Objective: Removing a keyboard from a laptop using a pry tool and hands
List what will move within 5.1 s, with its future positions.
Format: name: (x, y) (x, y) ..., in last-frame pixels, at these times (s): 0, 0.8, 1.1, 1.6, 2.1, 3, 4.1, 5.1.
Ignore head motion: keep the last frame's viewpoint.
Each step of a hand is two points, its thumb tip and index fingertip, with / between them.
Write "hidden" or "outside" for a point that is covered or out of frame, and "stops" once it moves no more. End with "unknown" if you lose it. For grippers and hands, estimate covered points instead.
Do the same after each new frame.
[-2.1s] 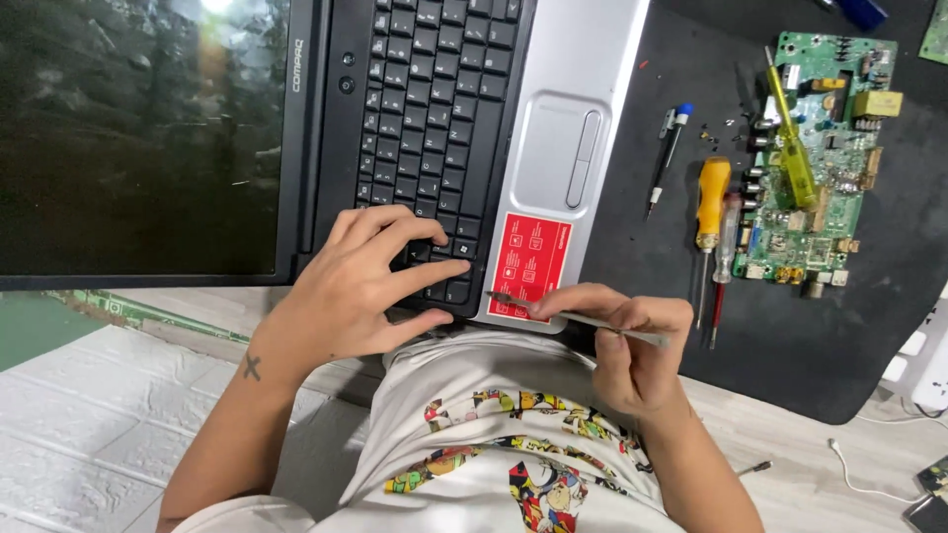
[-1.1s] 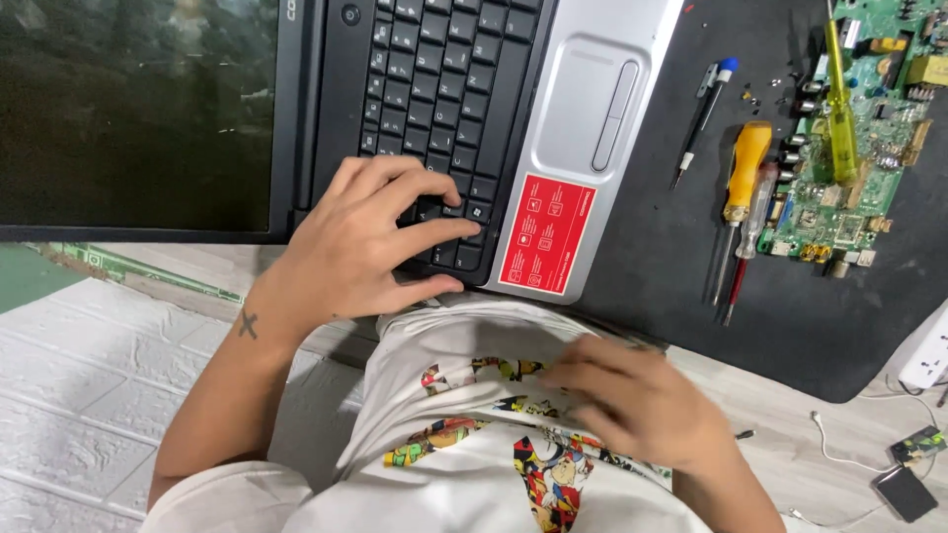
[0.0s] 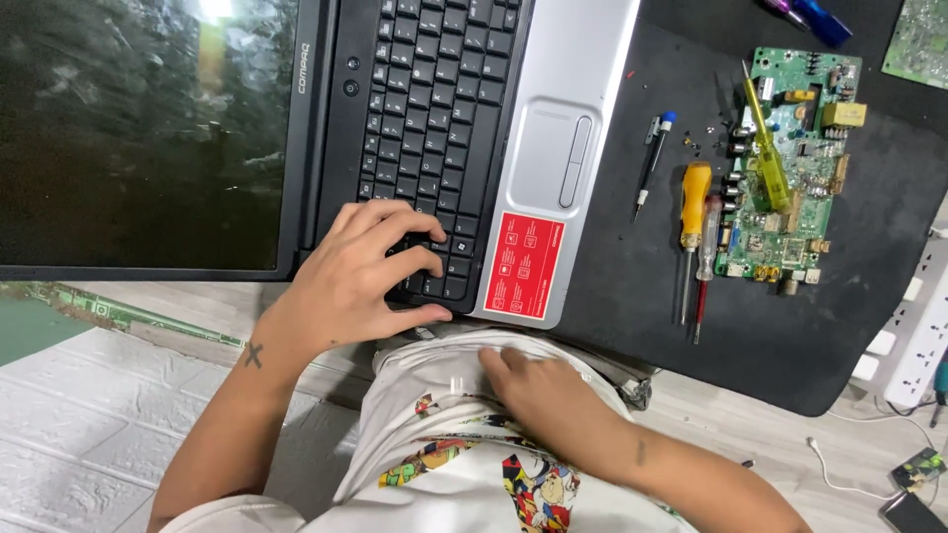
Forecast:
thin metal pry tool: (481, 388) (708, 168) (731, 136) (639, 298) (530, 315) (528, 358) (475, 355) (436, 343)
left hand: (449, 312)/(427, 274) (447, 310)/(432, 276) (448, 311)/(432, 274) (414, 308)/(439, 258) (270, 297)/(277, 238) (346, 317)/(307, 230) (333, 299)/(337, 262) (337, 302)/(336, 267)
right hand: (523, 382)/(496, 363) (695, 186)/(710, 190) (719, 152)/(728, 162) (634, 297)/(624, 295) (509, 318)/(498, 325) (488, 355)/(471, 346) (465, 370)/(456, 348) (442, 357)/(429, 348)

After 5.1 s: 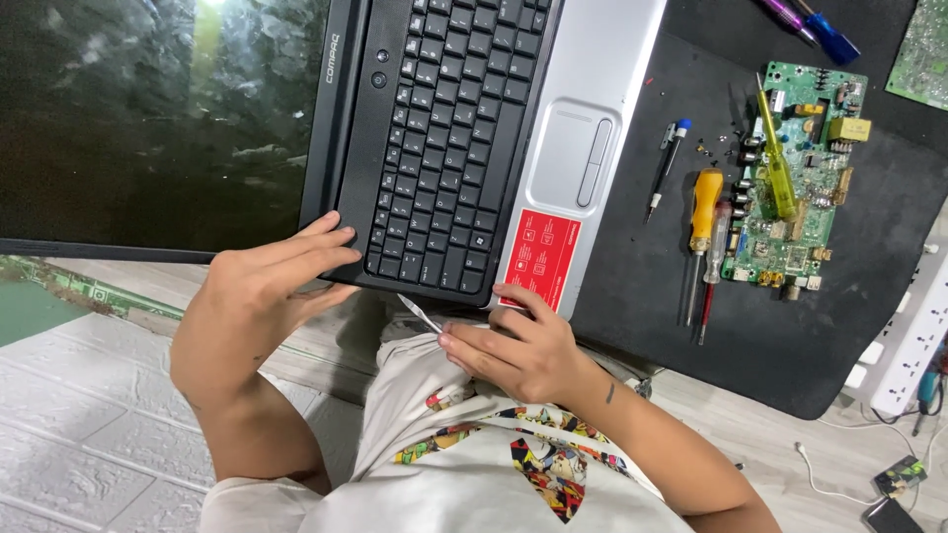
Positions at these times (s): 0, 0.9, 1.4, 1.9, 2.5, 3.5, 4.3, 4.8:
thin metal pry tool: (449, 336) (438, 334) (440, 334) (446, 339) (443, 337) (437, 335) (424, 331) (423, 332)
left hand: (352, 293)/(354, 258) (350, 295)/(353, 264) (356, 289)/(349, 256) (333, 291)/(327, 225) (334, 283)/(326, 250) (321, 284)/(338, 234) (318, 286)/(341, 247) (319, 286)/(348, 244)
right hand: (454, 350)/(443, 341) (445, 354)/(431, 336) (440, 348)/(431, 335) (441, 347)/(433, 337) (440, 345)/(431, 335) (432, 345)/(423, 330) (420, 344)/(412, 327) (414, 338)/(406, 320)

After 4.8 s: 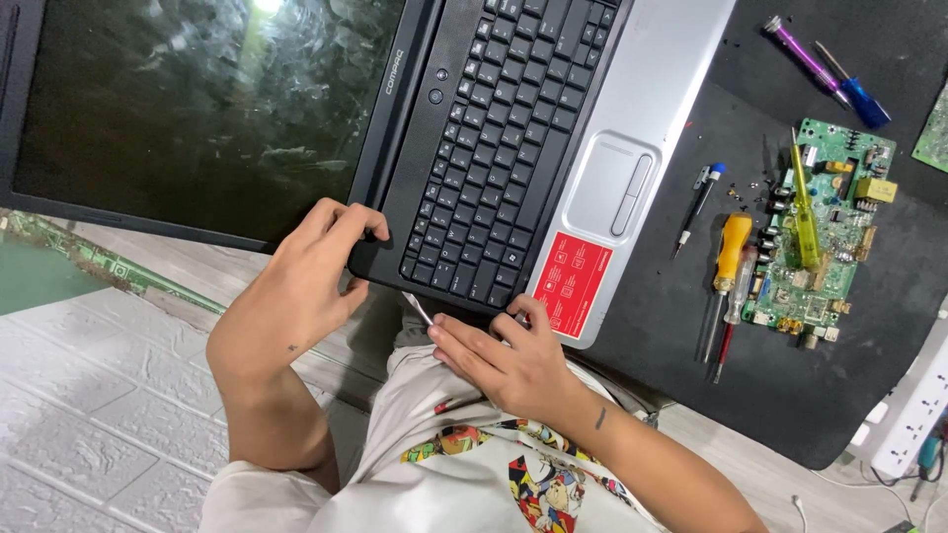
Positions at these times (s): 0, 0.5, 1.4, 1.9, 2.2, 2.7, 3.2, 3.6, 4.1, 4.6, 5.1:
thin metal pry tool: (446, 339) (472, 350) (487, 360) (486, 359) (494, 361) (513, 371) (535, 373) (541, 369) (535, 376) (568, 330) (586, 315)
left hand: (350, 283)/(383, 246) (395, 304)/(390, 244) (411, 306)/(396, 234) (411, 304)/(397, 239) (408, 301)/(393, 236) (406, 302)/(397, 235) (398, 298)/(395, 237) (391, 300)/(368, 258) (381, 301)/(405, 230) (406, 198)/(370, 229) (392, 202)/(365, 242)
right hand: (435, 344)/(432, 325) (460, 352)/(459, 340) (476, 358)/(473, 347) (471, 360)/(467, 348) (482, 360)/(478, 349) (498, 367)/(493, 353) (522, 366)/(513, 360) (529, 367)/(521, 361) (530, 377)/(519, 372) (563, 365)/(533, 340) (552, 335)/(526, 304)

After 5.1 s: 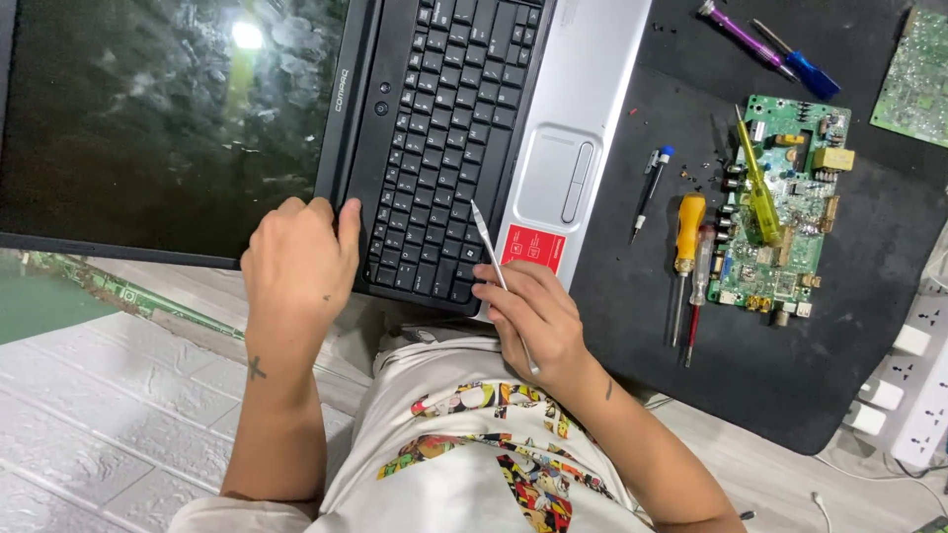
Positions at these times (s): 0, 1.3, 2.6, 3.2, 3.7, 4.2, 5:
black and silver Compaq laptop: (401, 124) (401, 124) (401, 124) (399, 108) (399, 73) (396, 77) (338, 118)
thin metal pry tool: (504, 287) (523, 289) (665, 239) stops
left hand: (350, 204)/(330, 245) (391, 324)/(426, 197) (318, 272)/(424, 184) (378, 305)/(429, 222) (356, 243)/(441, 212) (386, 247)/(451, 214) (358, 373)/(410, 299)
right hand: (491, 315)/(470, 289) (476, 328)/(524, 318) (524, 312)/(500, 281) (523, 322)/(512, 292) (519, 310)/(523, 270) (549, 245)/(511, 237) (496, 337)/(475, 329)

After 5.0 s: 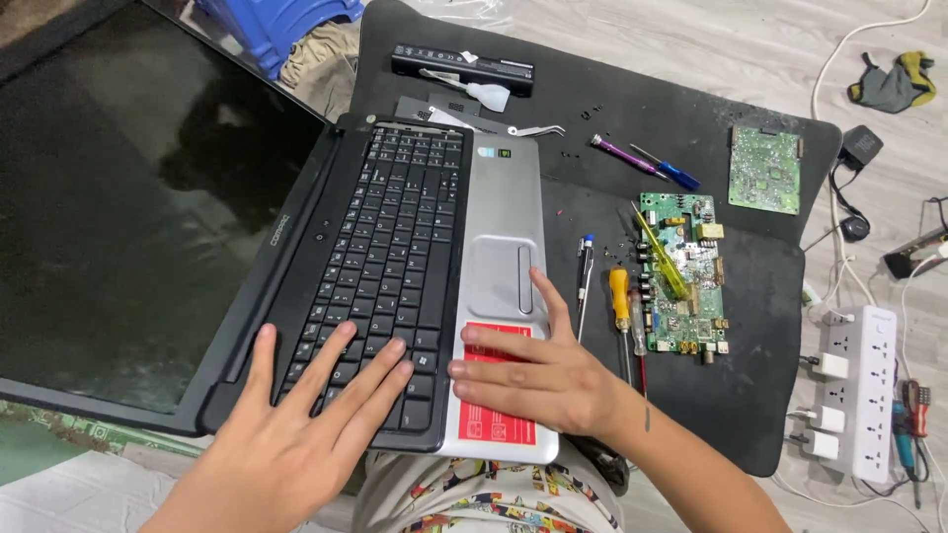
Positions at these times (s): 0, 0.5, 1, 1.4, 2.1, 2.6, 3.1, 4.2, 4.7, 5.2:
black and silver Compaq laptop: (341, 244) (337, 281) (317, 306) (309, 316) (312, 330) (297, 338) (289, 338) (296, 331) (301, 326) (289, 332)
left hand: (365, 443)/(406, 369) (355, 526)/(395, 432) (366, 465)/(438, 421) (373, 476)/(429, 435) (278, 530)/(317, 412) outside/(249, 465) outside/(239, 495) (245, 512)/(267, 456) (206, 465)/(237, 460) (227, 499)/(242, 465)
right hand: (475, 392)/(458, 386) (487, 503)/(473, 470) (591, 463)/(542, 400) (549, 518)/(574, 456) outside/(539, 506) outside/(549, 490) outside/(550, 486) outside/(546, 481) (519, 508)/(518, 484) (567, 531)/(530, 472)

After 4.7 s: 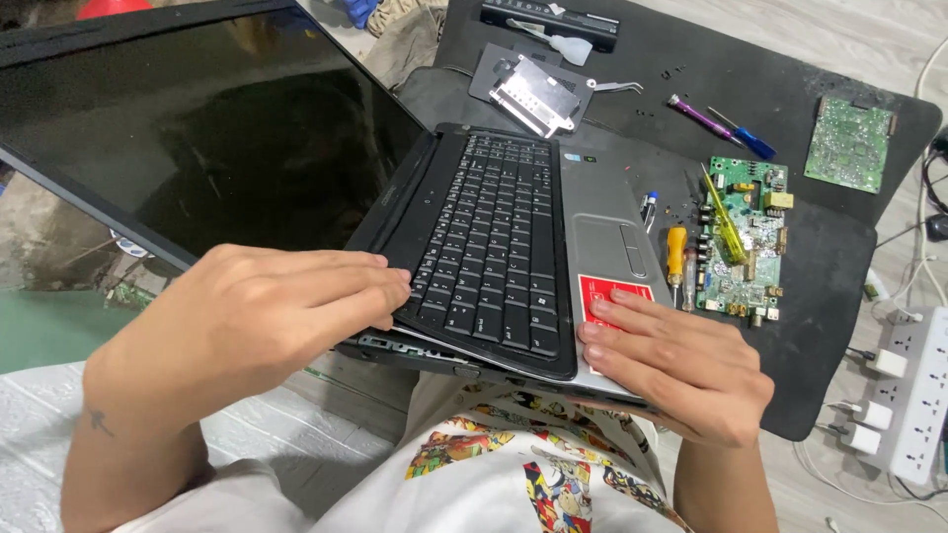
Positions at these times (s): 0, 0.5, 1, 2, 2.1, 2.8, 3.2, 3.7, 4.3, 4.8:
left hand: (356, 300)/(378, 300) (371, 324)/(383, 303) (356, 314)/(376, 318) (402, 342)/(383, 282) (403, 314)/(372, 284) (402, 260)/(335, 286) (409, 259)/(332, 287) (444, 351)/(413, 265) (444, 340)/(422, 310) (439, 355)/(414, 312)
right hand: (591, 365)/(590, 349) (632, 376)/(601, 342) (637, 368)/(603, 346) (624, 383)/(625, 337) (639, 375)/(621, 339) (595, 370)/(634, 321) (599, 351)/(648, 300) (597, 355)/(644, 303) (598, 364)/(642, 313) (604, 384)/(629, 324)

